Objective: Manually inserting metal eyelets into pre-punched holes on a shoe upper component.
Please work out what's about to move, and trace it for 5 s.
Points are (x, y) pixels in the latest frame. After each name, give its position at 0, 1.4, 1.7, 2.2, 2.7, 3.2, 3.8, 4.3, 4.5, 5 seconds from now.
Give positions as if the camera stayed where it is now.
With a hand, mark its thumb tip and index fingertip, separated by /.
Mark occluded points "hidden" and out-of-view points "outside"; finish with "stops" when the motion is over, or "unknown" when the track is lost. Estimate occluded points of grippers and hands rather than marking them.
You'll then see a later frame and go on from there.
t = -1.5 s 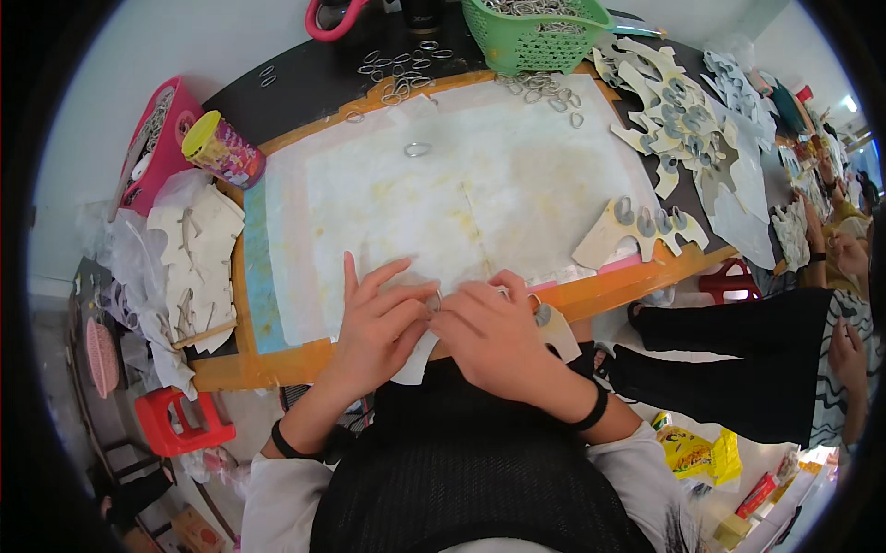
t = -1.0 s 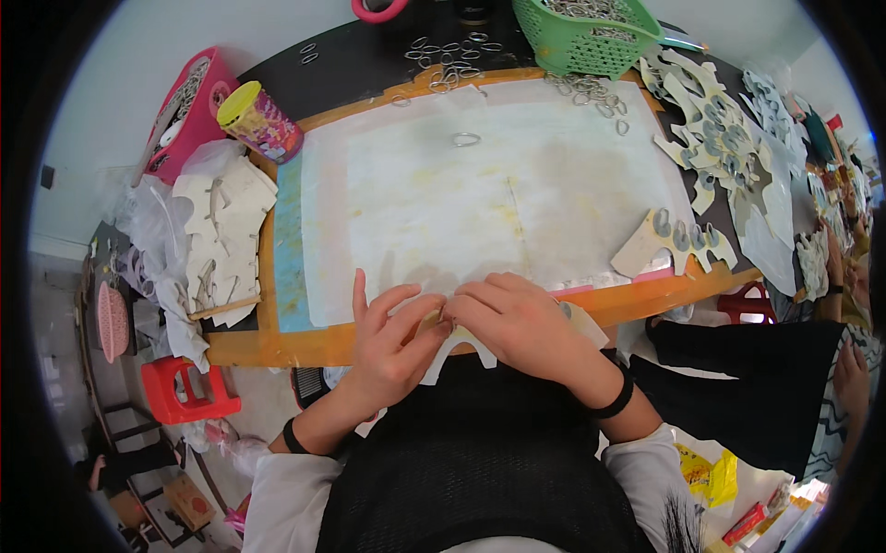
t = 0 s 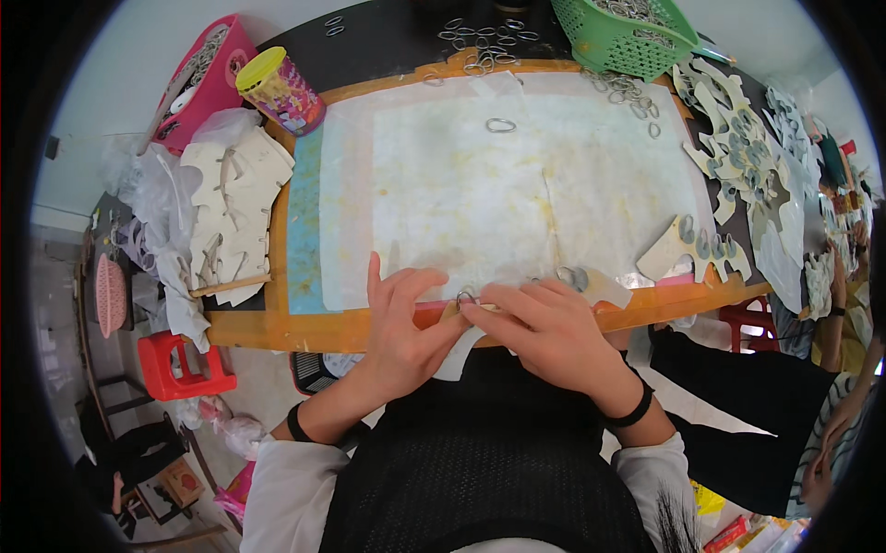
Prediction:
cream shoe upper piece with grey tabs and metal rings: (509, 312) (506, 311) (505, 311) (502, 310) (496, 319) (495, 324) (492, 321) (495, 280) (513, 243) (486, 250)
left hand: (461, 319)/(470, 311) (431, 321)/(439, 320) (431, 321)/(438, 308) (440, 323)/(450, 320) (438, 353)/(442, 333) (438, 348)/(447, 326) (452, 317)/(433, 292) (428, 230)/(481, 248) (339, 227)/(433, 204) (467, 236)/(464, 248)
right hand: (503, 332)/(486, 307) (491, 361)/(481, 334) (493, 357)/(477, 324) (491, 338)/(484, 324) (504, 335)/(497, 315) (521, 313)/(493, 277) (476, 309)/(477, 294) (503, 237)/(488, 268) (527, 201)/(493, 218) (533, 214)/(511, 195)

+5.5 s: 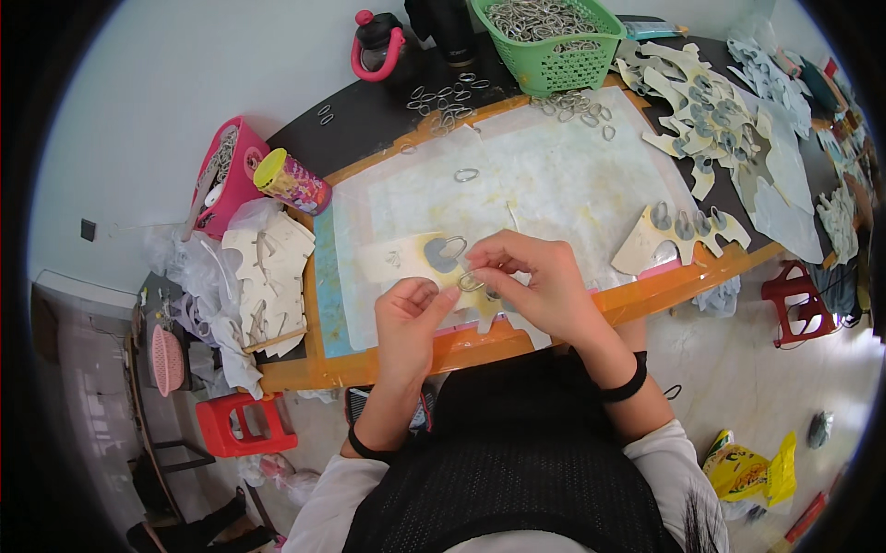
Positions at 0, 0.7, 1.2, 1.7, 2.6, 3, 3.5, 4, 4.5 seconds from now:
cream shoe upper piece with grey tabs and metal rings: (464, 288) (451, 283) (466, 314) (488, 320) (496, 318) stops
left hand: (456, 285)/(448, 286) (449, 291)/(440, 296) (405, 394)/(430, 315) (493, 329)/(475, 285) (494, 329)/(493, 324) stops
right hand: (484, 271)/(481, 257) (474, 287)/(472, 273) (501, 309)/(502, 296) (512, 310)/(504, 300) (523, 320)/(505, 309) (521, 315)/(505, 306) (532, 328)/(519, 318) (529, 322)/(510, 305) (537, 324)/(518, 314)

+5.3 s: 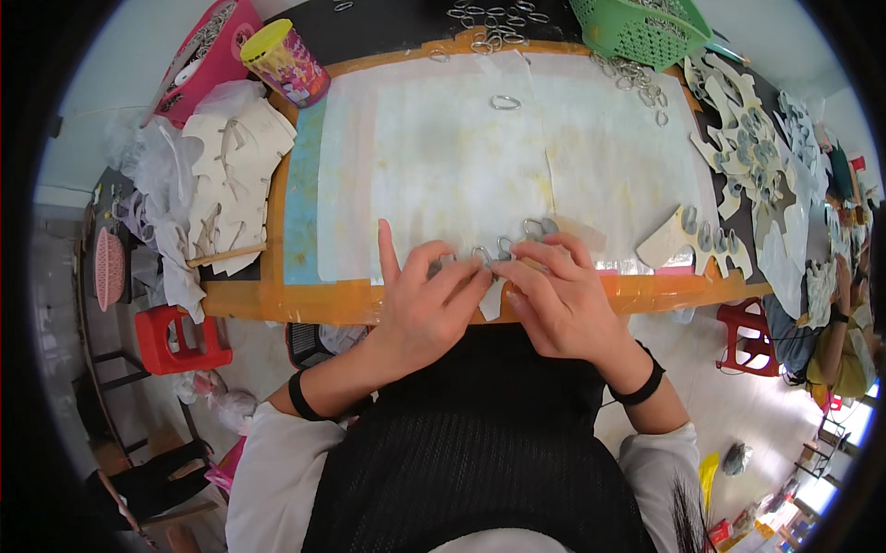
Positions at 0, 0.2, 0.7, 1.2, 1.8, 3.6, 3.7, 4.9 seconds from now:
cream shoe upper piece with grey tabs and metal rings: (494, 274) (492, 279) (484, 280) (485, 280) (476, 278) (501, 232) (499, 233) (455, 248)
left hand: (474, 286)/(482, 273) (463, 286)/(479, 268) (453, 282)/(456, 279) (447, 305)/(477, 284) (450, 305)/(471, 285) (497, 246)/(512, 224) (498, 247)/(513, 225) (439, 220)/(469, 205)
right hand: (522, 293)/(507, 263) (523, 288)/(509, 255) (521, 285)/(509, 254) (499, 309)/(511, 299) (489, 269)/(489, 254) (532, 275)/(527, 271) (528, 274)/(524, 272) (471, 280)/(473, 288)

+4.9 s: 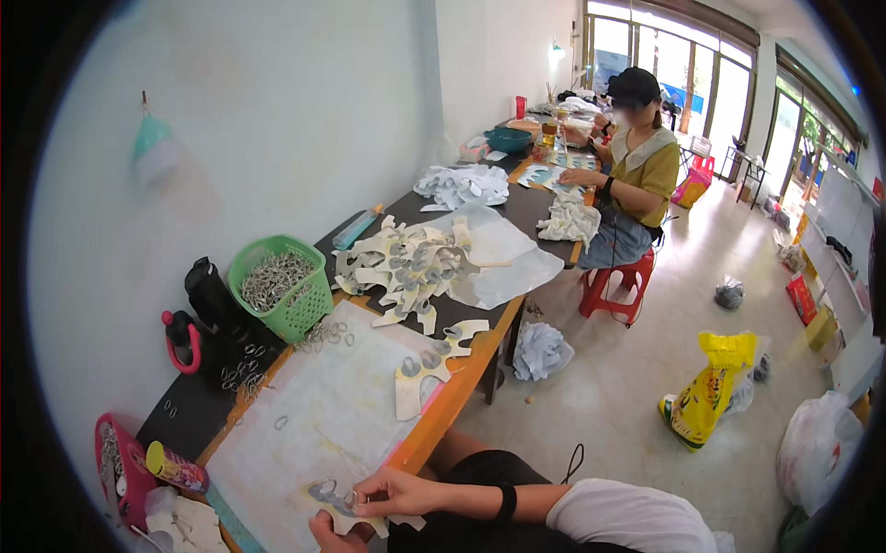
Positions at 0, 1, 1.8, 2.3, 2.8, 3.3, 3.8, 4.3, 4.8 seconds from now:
cream shoe upper piece with grey tabs and metal rings: (346, 506) (331, 494) (350, 497) (361, 501) (365, 501) (362, 499) (356, 500) (369, 498) (360, 501)
left hand: (321, 499)/(331, 481) (269, 508)/(273, 491) (309, 534)/(291, 528) (363, 513)/(332, 483) (378, 501)/(371, 486) (380, 506)/(379, 502) (372, 506)/(371, 504) (379, 506)/(369, 489) (370, 511)/(370, 509)
right hand: (359, 511)/(371, 515) (369, 493)/(339, 467) (391, 445)/(378, 427) (391, 483)/(372, 482) (403, 489)/(384, 485) (402, 485)/(379, 483) (396, 492)/(370, 485) (404, 491)/(384, 487) (394, 489)/(367, 490)

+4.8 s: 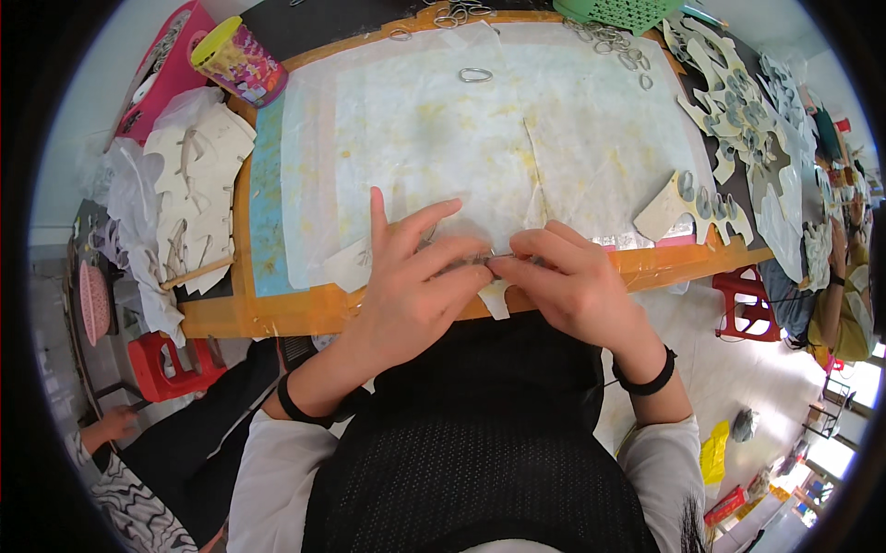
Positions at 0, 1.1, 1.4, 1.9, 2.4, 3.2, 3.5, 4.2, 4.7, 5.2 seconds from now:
cream shoe upper piece with grey tabs and metal rings: (478, 260) (478, 261) (482, 264) (483, 263) (480, 271) (475, 262) (469, 260) (506, 236) (522, 238) (495, 234)
left hand: (471, 276)/(477, 276) (476, 281)/(483, 278) (479, 283)/(490, 277) (465, 286)/(495, 280) (461, 280)/(478, 275) (470, 284)/(476, 272) (463, 317)/(475, 285) (516, 289)/(518, 260) (529, 291)/(535, 240) (520, 282)/(515, 238)
right hand: (532, 281)/(505, 257) (525, 281)/(507, 267) (540, 293)/(525, 266) (525, 293)/(509, 266) (526, 291)/(518, 266) (514, 284)/(513, 269) (510, 317)/(518, 282) (550, 276)/(550, 249) (585, 246)/(579, 226) (532, 244)/(525, 218)

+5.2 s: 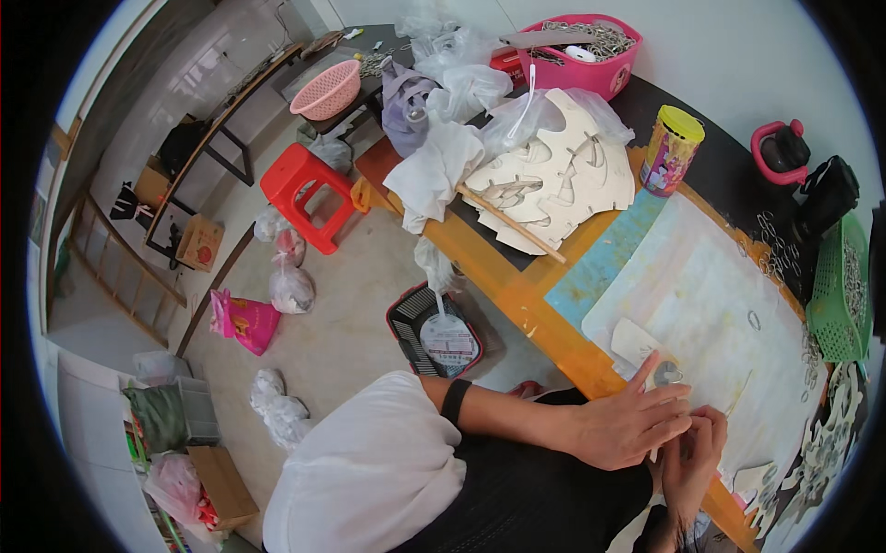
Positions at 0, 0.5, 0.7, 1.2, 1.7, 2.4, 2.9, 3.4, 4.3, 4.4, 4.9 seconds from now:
cream shoe upper piece with grey tabs and metal rings: (676, 408) (672, 396) (696, 387) (685, 366) (695, 379) (695, 377) (641, 396) (667, 402) (674, 399) (679, 406) (670, 397)
left hand: (653, 445)/(687, 420) (646, 441)/(650, 426) (654, 439)/(658, 419) (682, 392)/(658, 395) (693, 400)/(679, 398) (707, 398)/(683, 396) (638, 462)/(621, 425) (668, 442)/(650, 427) (671, 443)/(656, 427) (675, 442)/(667, 428) (660, 437)/(679, 410)
right hand: (679, 430)/(692, 413) (680, 403)/(696, 395) (705, 392)/(706, 409) (725, 366)/(697, 373) (741, 391)/(713, 386) (728, 408)/(712, 408) (675, 422)/(665, 433) (730, 422)/(703, 403) (699, 441)/(704, 430) (700, 444)/(707, 433) (686, 439)/(696, 432)

